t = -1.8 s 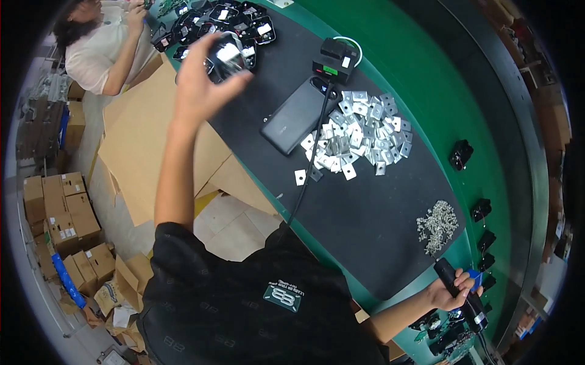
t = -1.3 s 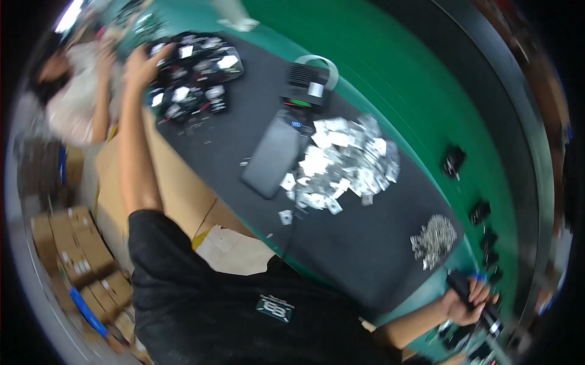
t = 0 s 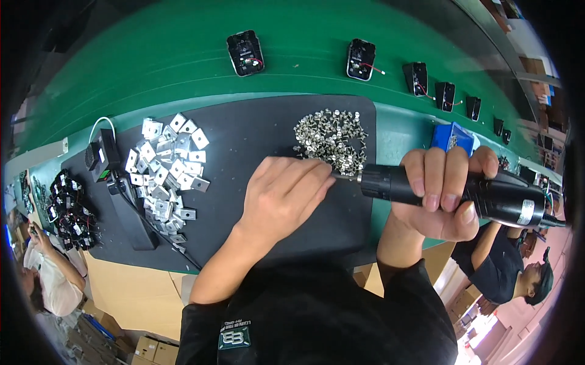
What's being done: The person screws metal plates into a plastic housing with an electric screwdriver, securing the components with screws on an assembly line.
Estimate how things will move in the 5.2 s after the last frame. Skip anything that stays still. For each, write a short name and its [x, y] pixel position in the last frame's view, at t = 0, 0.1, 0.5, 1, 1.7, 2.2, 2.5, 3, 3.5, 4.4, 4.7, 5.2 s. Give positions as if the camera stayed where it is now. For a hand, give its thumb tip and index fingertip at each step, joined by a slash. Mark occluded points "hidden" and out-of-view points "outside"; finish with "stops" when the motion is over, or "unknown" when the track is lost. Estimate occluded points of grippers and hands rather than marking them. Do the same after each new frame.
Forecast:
black electric screwdriver: [454, 192] [461, 192] [496, 236] [486, 257] [476, 243] [462, 233] [471, 221] [480, 217] [483, 201] [466, 200] [381, 229] [346, 223]
black plastic housing: [245, 53] [245, 53] [245, 53] [245, 53] [245, 53] [245, 53] [245, 53] [245, 53] [245, 53] [258, 196] [264, 198] [270, 198]
square metal plate: hidden hidden hidden hidden hidden hidden hidden [180, 142] [206, 57] [251, 155] [269, 191] [273, 190]
small silver screw: hidden hidden [352, 188] [360, 214] [327, 208] [303, 195] [330, 177] [360, 168] [365, 160] [347, 175] [264, 195] [249, 197]
left hand: [325, 182]/[325, 168] [322, 175]/[323, 163] [338, 186]/[332, 173] [331, 200]/[328, 187] [320, 197]/[312, 194] [301, 194]/[287, 183] [192, 158]/[171, 148] [194, 135]/[183, 134] [204, 60]/[194, 57] [259, 187]/[257, 170] [279, 214]/[260, 159] [282, 212]/[270, 169]
right hand: [467, 221]/[495, 167] [472, 226]/[500, 172] [517, 290]/[549, 234] [489, 312]/[533, 262] [489, 295]/[529, 238] [476, 280]/[519, 213] [490, 266]/[523, 211] [497, 267]/[523, 216] [506, 240]/[523, 191] [499, 240]/[521, 184] [399, 260]/[451, 191] [341, 245]/[390, 196]

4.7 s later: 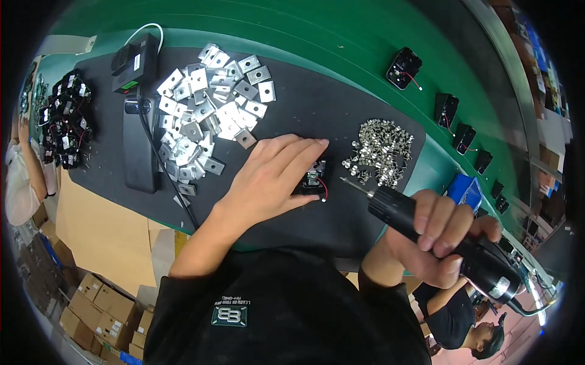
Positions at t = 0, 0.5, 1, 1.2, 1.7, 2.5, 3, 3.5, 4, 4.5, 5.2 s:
black electric screwdriver: [445, 243] [414, 231] [406, 227] [397, 244] [425, 256] [432, 244] [454, 215] [449, 194] [449, 221] [446, 228] [441, 218]
black plastic housing: [309, 179] [313, 181] [314, 177] [314, 180] [232, 144] [64, 144] hidden hidden hidden hidden hidden
square metal plate: [314, 174] [317, 174] [284, 162] [268, 156] [222, 141] hidden hidden hidden hidden hidden hidden
small silver screw: [344, 179] [317, 174] hidden hidden hidden hidden hidden hidden hidden hidden hidden
small silver screw: hidden hidden hidden hidden hidden hidden hidden hidden [357, 177] [349, 188] [334, 190]
left hand: [309, 199]/[323, 140] [314, 199]/[325, 153] [315, 195]/[326, 151] [315, 198]/[325, 154] [252, 173]/[219, 119] [67, 131]/[55, 142] [39, 171]/[34, 171] [317, 199]/[319, 174] [348, 189]/[350, 176] [339, 196]/[348, 182] [333, 203]/[348, 179]
right hand: [451, 270]/[500, 229] [409, 248]/[455, 219] [380, 244]/[426, 227] [374, 245]/[422, 226] [417, 253]/[454, 225] [427, 253]/[454, 214] [453, 221]/[480, 191] [453, 206]/[481, 163] [465, 262]/[496, 214] [472, 265]/[502, 215] [461, 255]/[486, 207]

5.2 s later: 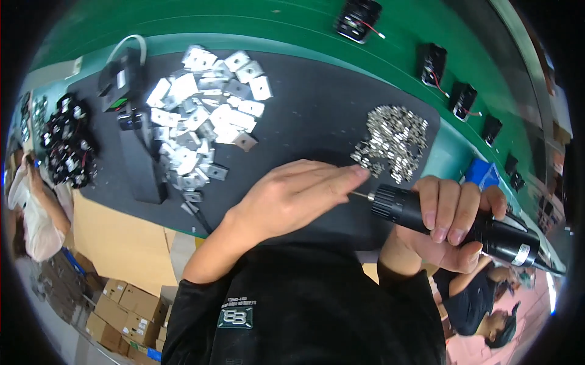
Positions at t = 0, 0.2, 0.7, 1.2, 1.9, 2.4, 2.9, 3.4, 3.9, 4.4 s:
black electric screwdriver: [454, 223] [449, 219] [440, 209] [444, 209] [448, 210] [448, 213] [456, 237] [444, 241] [441, 237] [425, 234]
black plastic housing: [357, 19] [357, 19] [357, 19] [357, 19] [332, 14] [303, 178] [307, 173] [305, 175] [306, 178] [310, 179]
square metal plate: hidden hidden [249, 159] [340, 15] [336, 12] [327, 82] [314, 161] [311, 164] [310, 167] [316, 172]
small silver screw: [341, 190] [337, 190] [325, 195] [341, 195] [349, 197] [343, 200] [346, 197] [327, 195] [322, 196] [312, 183]
left hand: [342, 200]/[357, 175] [281, 167]/[286, 145] [249, 165]/[238, 156] [328, 16]/[325, 6] [335, 12]/outside [306, 177]/[309, 150] [304, 168]/[305, 149] [303, 172]/[314, 146] [302, 179]/[315, 135] [318, 201]/[319, 151]
right hand: [473, 264]/[504, 212] [464, 251]/[489, 201] [438, 231]/[451, 187] [441, 228]/[447, 187] [444, 226]/[451, 187] [455, 228]/[467, 188] [473, 267]/[502, 224] [457, 273]/[498, 218] [453, 269]/[491, 212] [426, 264]/[479, 218]

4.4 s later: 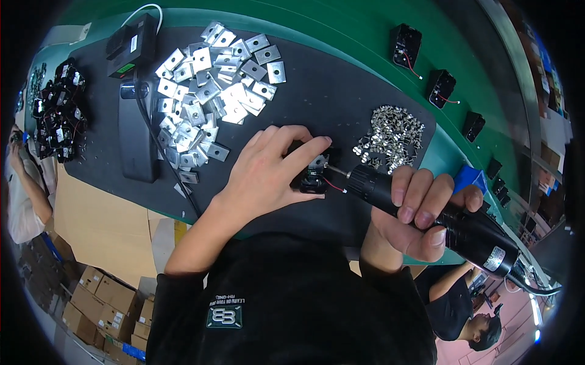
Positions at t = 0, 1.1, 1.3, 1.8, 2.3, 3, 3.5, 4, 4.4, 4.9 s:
black electric screwdriver: [433, 217] [422, 218] [422, 219] [438, 220] [422, 210] [427, 223] [461, 218] [460, 207] [454, 193] [457, 216]
black plastic housing: [311, 169] [314, 169] [317, 167] [329, 170] [70, 165] [41, 126] hidden hidden hidden hidden
square metal plate: [317, 162] [321, 162] [324, 161] [196, 147] [72, 144] hidden hidden hidden hidden hidden
square metal plate: hidden hidden hidden hidden hidden hidden hidden [221, 50] [215, 38] [358, 10]
left hand: [316, 192]/[323, 141] [321, 191]/[327, 144] [322, 192]/[331, 143] [328, 191]/[343, 139] [103, 155]/[46, 115] [49, 113]/[37, 124] [174, 114]/[172, 99] [210, 57]/[216, 46] [203, 45]/[200, 37] [348, 9]/outside
right hand: [434, 246]/[481, 202] [421, 245]/[469, 206] [411, 240]/[459, 213] [436, 236]/[483, 192] [417, 220]/[463, 179] [409, 226]/[452, 183] [459, 231]/[492, 191] [459, 217]/[485, 179] [448, 199]/[473, 162] [447, 237]/[471, 197]

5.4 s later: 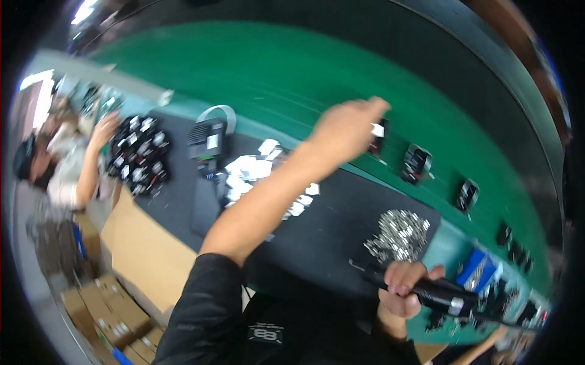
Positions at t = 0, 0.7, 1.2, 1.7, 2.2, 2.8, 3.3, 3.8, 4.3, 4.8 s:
black electric screwdriver: [424, 290] [438, 292] [429, 319] [427, 315] [424, 315] [425, 317] [423, 313] [409, 294] [407, 291] [409, 287]
black plastic housing: [375, 136] [329, 245] [332, 245] [336, 245] [336, 245] [336, 245] [336, 245] [335, 252] [342, 255] [346, 255]
square metal plate: [378, 130] hidden hidden hidden hidden hidden hidden [342, 244] [348, 248] [348, 247]
small silver screw: hidden hidden [353, 275] [351, 275] [350, 277] [351, 281] [350, 278] [343, 254] [346, 253] hidden
left hand: [367, 123]/[374, 116] [332, 248]/[344, 222] [351, 271]/[358, 263] [345, 272]/[349, 266] [343, 274]/[346, 270] [344, 280]/[346, 273] [347, 288]/[348, 264] [338, 270]/[344, 227] [347, 273]/[353, 234] [348, 271]/[359, 233]
right hand: [413, 299]/[434, 271] [446, 309]/[475, 273] [438, 350]/[474, 315] [435, 346]/[468, 310] [428, 345]/[465, 310] [428, 350]/[464, 313] [429, 347]/[463, 310] [402, 311]/[446, 274] [399, 301]/[440, 273] [394, 295]/[431, 274]

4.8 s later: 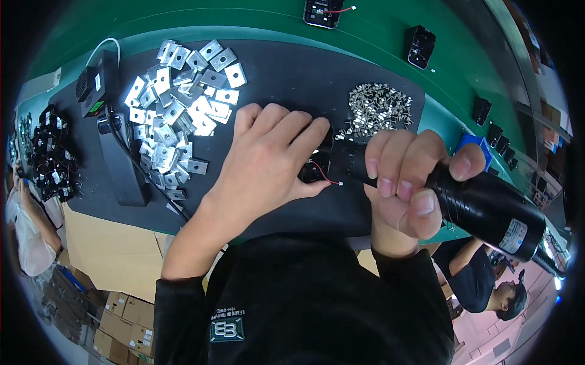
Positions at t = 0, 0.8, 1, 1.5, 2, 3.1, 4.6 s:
black electric screwdriver: [439, 190] [463, 191] [459, 183] [459, 174] [454, 163] [452, 164] [452, 176]
black plastic housing: [314, 159] [312, 156] [312, 156] [311, 155] [266, 180] [305, 195] hidden
square metal plate: [311, 148] [309, 146] [309, 146] [310, 146] [266, 167] hidden hidden
left hand: [322, 180]/[322, 124] [311, 175]/[320, 120] [313, 179]/[319, 122] [311, 178]/[320, 120] [281, 204]/[266, 138] [308, 216]/[318, 164] [172, 149]/[151, 132]
right hand: [419, 207]/[467, 163] [470, 195]/[504, 146] [462, 183]/[495, 137] [468, 180]/[496, 136] [466, 163]/[489, 120] [475, 168]/[494, 117] [467, 180]/[480, 143]

